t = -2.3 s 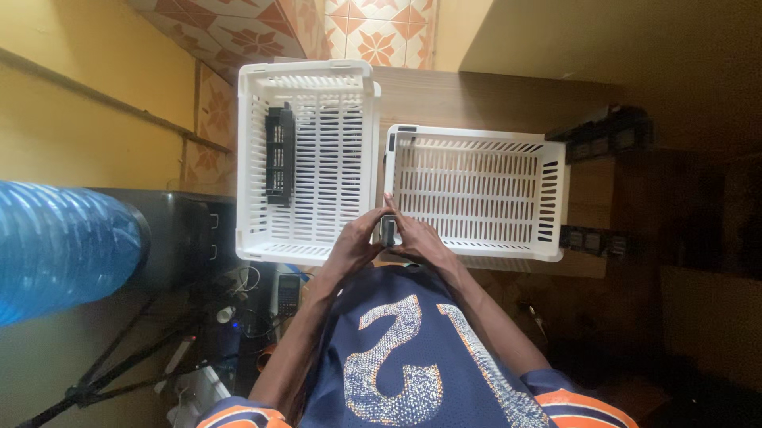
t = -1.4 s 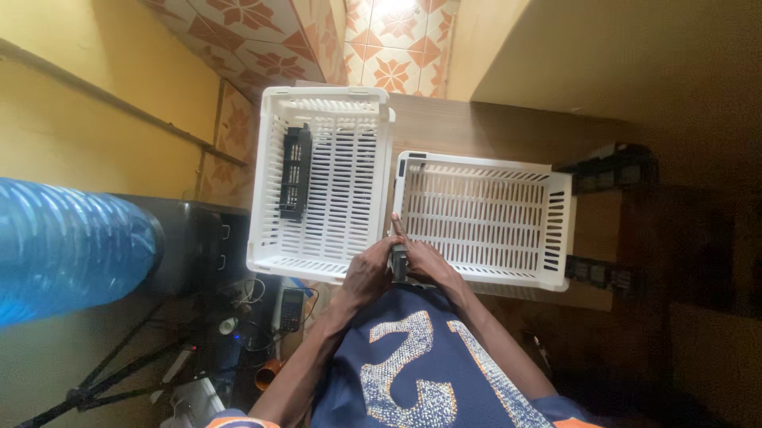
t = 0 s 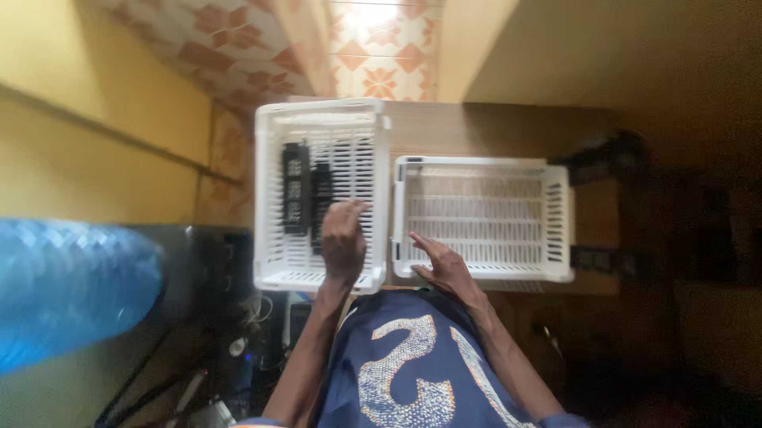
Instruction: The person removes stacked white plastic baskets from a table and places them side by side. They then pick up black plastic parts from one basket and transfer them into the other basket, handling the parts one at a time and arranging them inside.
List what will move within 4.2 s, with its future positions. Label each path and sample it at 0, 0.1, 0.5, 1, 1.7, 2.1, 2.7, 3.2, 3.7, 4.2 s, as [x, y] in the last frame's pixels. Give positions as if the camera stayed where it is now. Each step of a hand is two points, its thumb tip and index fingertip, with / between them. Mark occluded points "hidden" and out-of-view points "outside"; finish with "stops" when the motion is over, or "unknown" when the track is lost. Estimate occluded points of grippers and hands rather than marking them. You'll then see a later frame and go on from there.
long black plastic support: [601, 260] [601, 260] [601, 260] [593, 255] [593, 259] [587, 259] [585, 225] [456, 235] [332, 212] [337, 206]
left hand: [354, 217]/[365, 204] [413, 228]/[418, 224] [539, 288]/[559, 242] [562, 285]/[576, 229] [563, 285]/[579, 229] [555, 286]/[566, 232] [547, 279]/[567, 237] [453, 239]/[455, 230] [328, 219]/[321, 203] [451, 198]/[454, 187]
right hand: [412, 269]/[412, 230] [433, 261]/[436, 238] [568, 277]/[570, 286] [583, 255]/[591, 244] [592, 259]/[591, 243] [589, 255]/[585, 246] [580, 253]/[580, 257] [467, 261]/[464, 252] [423, 257]/[425, 259] [542, 209]/[544, 215]

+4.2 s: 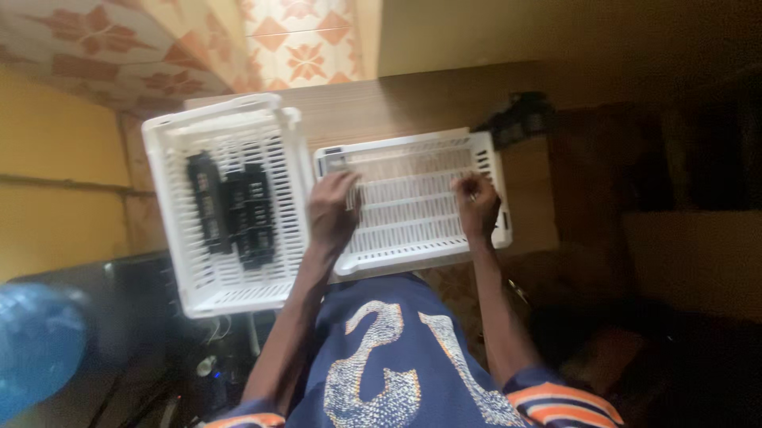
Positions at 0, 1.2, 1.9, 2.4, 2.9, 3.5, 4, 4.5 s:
white slotted plastic basket: [412, 202] [412, 202] [412, 202] [412, 202] [412, 202] [412, 202] [408, 205] [427, 186]
long black plastic corner support: [517, 120] [509, 116] [540, 117] [463, 156] [357, 201] [210, 214] [228, 231] [228, 231]
left hand: [356, 188]/[356, 176] [453, 131]/[450, 133] [448, 133]/[448, 134] [437, 140]/[433, 115] [338, 196]/[333, 180] [204, 222]/[181, 191] [314, 296]/[320, 281] [356, 294]/[340, 265]
right hand: [456, 179]/[461, 185] [498, 115]/[506, 108] [522, 123]/[524, 115] [467, 166]/[465, 160] [357, 218]/[358, 201] [322, 258]/[325, 244] [353, 280]/[346, 262] [379, 265]/[373, 256]

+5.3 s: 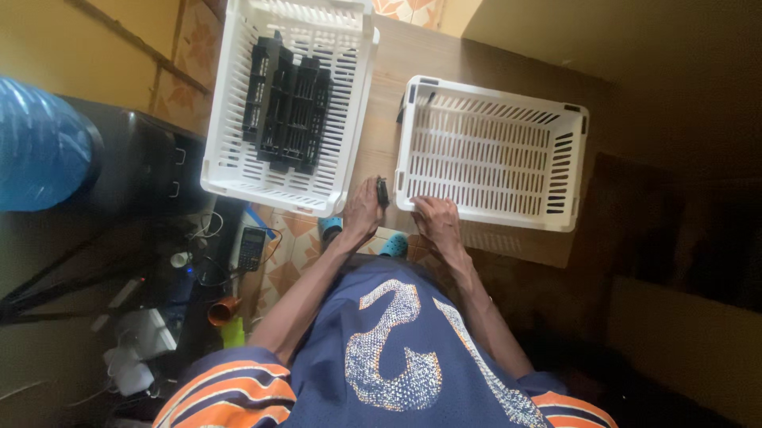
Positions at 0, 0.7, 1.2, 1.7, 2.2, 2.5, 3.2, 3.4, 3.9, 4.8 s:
white slotted plastic basket: [492, 153] [492, 156] [497, 160] [502, 155] [501, 153] [504, 150] [489, 157] [486, 155] [496, 158] [470, 160]
short black plastic foot: [382, 193] [342, 173] [327, 155] stops
short black plastic corner foot: [401, 109] [401, 109] [401, 109] [401, 109] [412, 82] [400, 100] [305, 97] [330, 104] hidden hidden
left hand: [381, 203]/[375, 177] [339, 178]/[339, 159] [375, 173]/[372, 140] [410, 121]/[414, 80] [419, 113]/[405, 93] [396, 112]/[401, 116] [300, 100]/[277, 80] [311, 98]/[303, 88] [425, 150]/[427, 134] [544, 240]/[540, 184]
right hand: [412, 213]/[411, 200] [411, 212]/[411, 199] [396, 179]/[427, 161] [418, 164]/[431, 155] [419, 171]/[433, 155] [416, 168]/[434, 150] [396, 168]/[416, 153] [388, 166]/[411, 150] [510, 218]/[512, 216] [545, 221]/[538, 210]

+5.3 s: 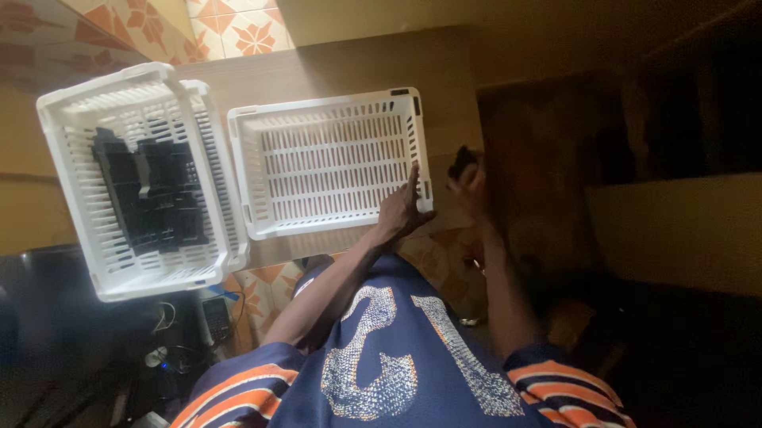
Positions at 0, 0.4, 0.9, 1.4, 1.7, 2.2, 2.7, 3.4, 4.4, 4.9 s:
short black plastic foot: [462, 163] [362, 187] [255, 211] hidden hidden hidden hidden hidden hidden hidden
short black plastic corner foot: hidden hidden hidden hidden hidden [434, 151] [438, 130] [347, 174] [119, 222] [145, 246]
left hand: [433, 214]/[410, 163] [346, 185]/[352, 177] [246, 208]/[245, 193] [211, 200]/[190, 186] [401, 179]/[387, 159] [428, 164]/[409, 148] [420, 174]/[405, 151] [299, 177]/[329, 173] [53, 228]/[84, 223] [73, 215]/[61, 214]
right hand: [446, 180]/[457, 170] [358, 206]/[367, 176] [311, 211]/[316, 193] [411, 161]/[419, 150] [412, 154]/[429, 143] [421, 150]/[434, 141] [427, 130]/[438, 126] [351, 179]/[344, 189] [279, 193]/[277, 198] [329, 205]/[326, 217]

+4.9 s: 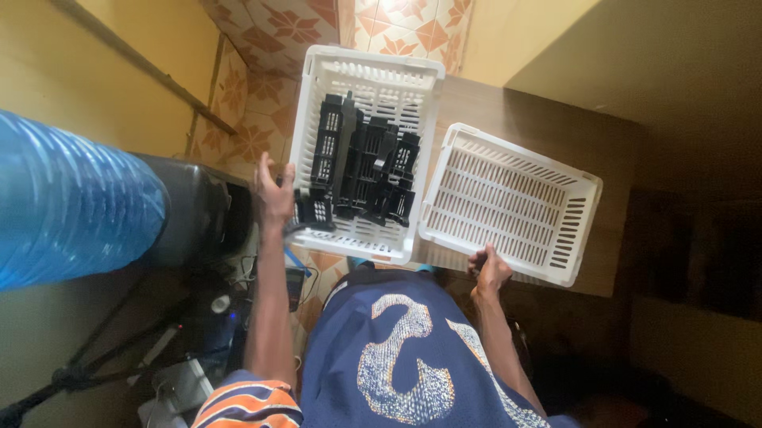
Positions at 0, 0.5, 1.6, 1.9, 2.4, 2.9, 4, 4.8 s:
white slotted plastic basket: [363, 155] [362, 159] [569, 207] stops
white slotted plastic basket: hidden hidden [469, 188] [437, 174] [378, 149] [354, 183] [404, 195] [396, 192]
short black plastic corner foot: [312, 213] [312, 213] [312, 213] [312, 213] [312, 213] [312, 213] [540, 266] [463, 187]
left hand: [288, 166]/[266, 157] [308, 171]/[308, 169] [432, 231]/[431, 225] [383, 212]/[384, 202] [298, 216]/[284, 201] [276, 191]/[271, 184] [330, 177]/[328, 168] [321, 187]/[313, 160]
right hand: [490, 244]/[480, 254] [483, 254]/[479, 257] [515, 245]/[518, 223] [488, 225]/[489, 210] [405, 207]/[418, 198] [447, 232]/[478, 215] [510, 273]/[524, 265] [455, 202]/[464, 192]

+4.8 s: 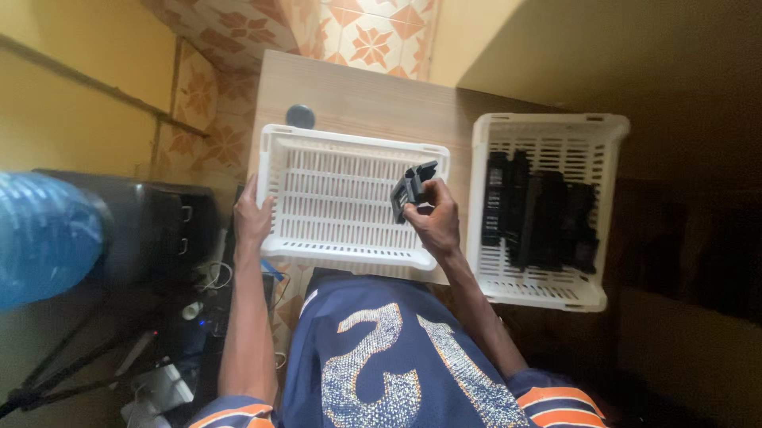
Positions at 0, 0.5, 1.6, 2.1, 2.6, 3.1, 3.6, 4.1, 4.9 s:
white slotted plastic basket: [354, 196] [334, 185] [346, 172] [356, 177] [364, 187] [364, 190] [347, 191] stops
short black plastic corner foot: [412, 190] [272, 167] [250, 125] [246, 130] [255, 126] [267, 131] hidden hidden hidden
left hand: [274, 195]/[264, 168] [288, 200]/[269, 143] [260, 144]/[261, 108] [264, 150]/[264, 112] [267, 154]/[266, 102] [247, 147]/[248, 128] [259, 162]/[252, 134] [301, 175]/[281, 151] [403, 262]/[417, 235]
right hand: [409, 205]/[417, 194] [285, 199]/[289, 180] [291, 122]/[288, 108] [291, 125]/[289, 111] [301, 127]/[295, 115] [311, 140]/[310, 107] [394, 200]/[398, 185] [536, 244]/[539, 242] [553, 256]/[559, 261]

